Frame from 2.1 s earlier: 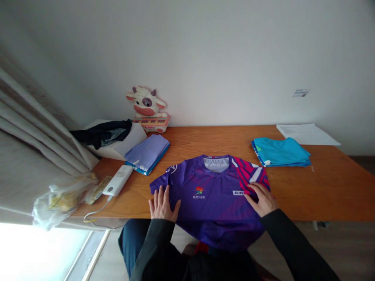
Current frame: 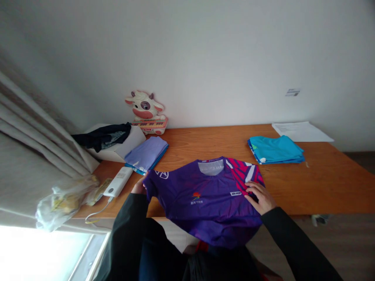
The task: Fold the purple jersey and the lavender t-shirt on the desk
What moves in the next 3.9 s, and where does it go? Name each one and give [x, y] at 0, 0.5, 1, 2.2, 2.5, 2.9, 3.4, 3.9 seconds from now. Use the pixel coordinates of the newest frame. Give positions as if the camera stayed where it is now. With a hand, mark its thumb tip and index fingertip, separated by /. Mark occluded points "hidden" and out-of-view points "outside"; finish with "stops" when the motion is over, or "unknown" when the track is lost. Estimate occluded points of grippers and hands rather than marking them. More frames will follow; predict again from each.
purple jersey with pink pattern: [213, 202] [218, 202] [216, 202] [214, 202] [213, 202] [214, 202] [214, 208] [216, 214]
right hand: [246, 194]/[246, 192] [285, 183]/[275, 182] [264, 191]/[260, 183] [240, 182]/[242, 167] [249, 180]/[251, 170] [261, 226]/[259, 225] unknown

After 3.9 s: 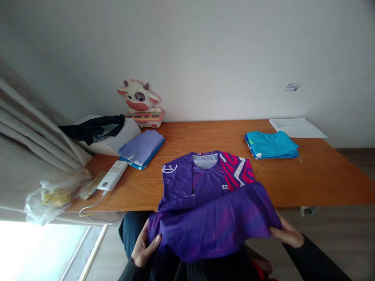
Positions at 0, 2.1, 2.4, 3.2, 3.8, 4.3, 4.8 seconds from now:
purple jersey with pink pattern: [211, 208] [209, 188] [209, 186] [210, 183] [211, 188] stops
left hand: [163, 231]/[161, 216] [168, 158]/[163, 157] [167, 157]/[162, 156] [167, 213]/[165, 211] [159, 217]/[159, 224] [159, 217]/[157, 225] [153, 220]/[153, 214]
right hand: [263, 227]/[255, 221] [244, 154]/[244, 154] [244, 152]/[244, 153] [263, 208]/[263, 216] [268, 208]/[268, 212] [266, 210]/[266, 220] [278, 209]/[276, 205]

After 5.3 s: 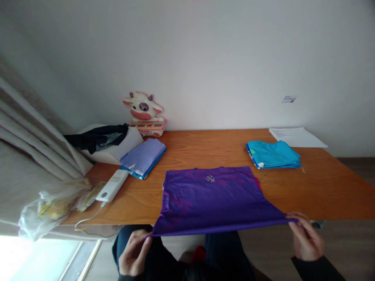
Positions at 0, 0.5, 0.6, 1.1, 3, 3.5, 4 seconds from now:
purple jersey with pink pattern: [215, 200] [210, 187] [210, 186] [210, 185] [207, 191] [203, 191] [201, 191]
left hand: [151, 238]/[151, 236] [166, 175]/[163, 175] [169, 172]/[165, 171] [173, 185]/[161, 177] [194, 212]/[194, 195] [197, 206]/[194, 189] [201, 205]/[198, 190]
right hand: [291, 223]/[290, 220] [252, 170]/[254, 170] [249, 169]/[251, 169] [248, 176]/[247, 172] [224, 190]/[220, 170] [217, 183]/[216, 169] [214, 187]/[214, 184]

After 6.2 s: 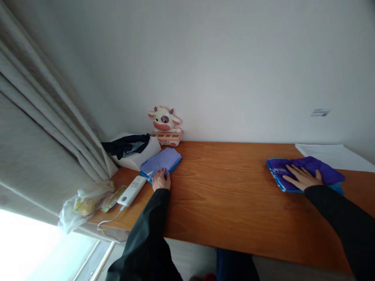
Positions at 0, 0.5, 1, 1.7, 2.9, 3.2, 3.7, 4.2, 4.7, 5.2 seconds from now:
lavender t-shirt: [161, 162] [166, 161] [192, 179] [247, 218] [212, 207] [211, 214] [213, 217] [241, 248] [230, 229] [228, 230]
right hand: [284, 174]/[286, 168] [246, 193]/[243, 189] [247, 196]/[241, 187] [253, 189]/[250, 185] [246, 197]/[247, 199] [243, 199]/[240, 196] [244, 208]/[242, 205] [267, 177]/[266, 172] [258, 219]/[256, 205] [289, 208]/[294, 195]

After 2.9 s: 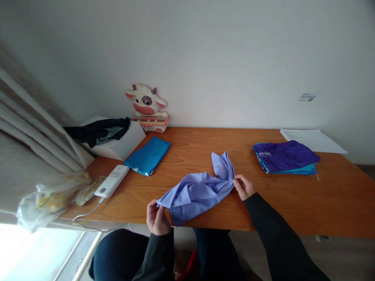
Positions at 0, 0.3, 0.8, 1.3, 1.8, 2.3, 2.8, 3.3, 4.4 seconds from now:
lavender t-shirt: [199, 193] [199, 200] [201, 201] [225, 226] [217, 210] [215, 212] [216, 212] [214, 217] [213, 218]
left hand: [163, 203]/[159, 202] [174, 208]/[170, 200] [179, 199]/[180, 197] [173, 171]/[173, 169] [199, 218]/[200, 205] [143, 201]/[150, 192] [181, 208]/[170, 183] [171, 207]/[165, 192] [167, 196]/[155, 185]
right hand: [233, 181]/[234, 182] [230, 183]/[227, 180] [231, 190]/[229, 188] [256, 161]/[255, 155] [244, 200]/[242, 187] [272, 188]/[277, 177] [258, 194]/[265, 175] [255, 197]/[255, 182] [253, 200]/[253, 184]

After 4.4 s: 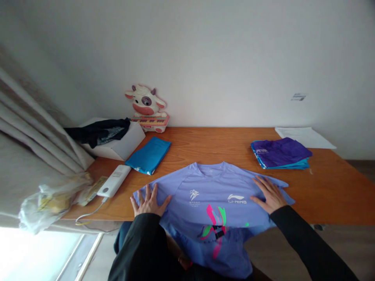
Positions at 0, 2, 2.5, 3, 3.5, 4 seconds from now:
left hand: [170, 194]/[157, 184] [142, 205]/[128, 201] [141, 217]/[127, 223] unknown

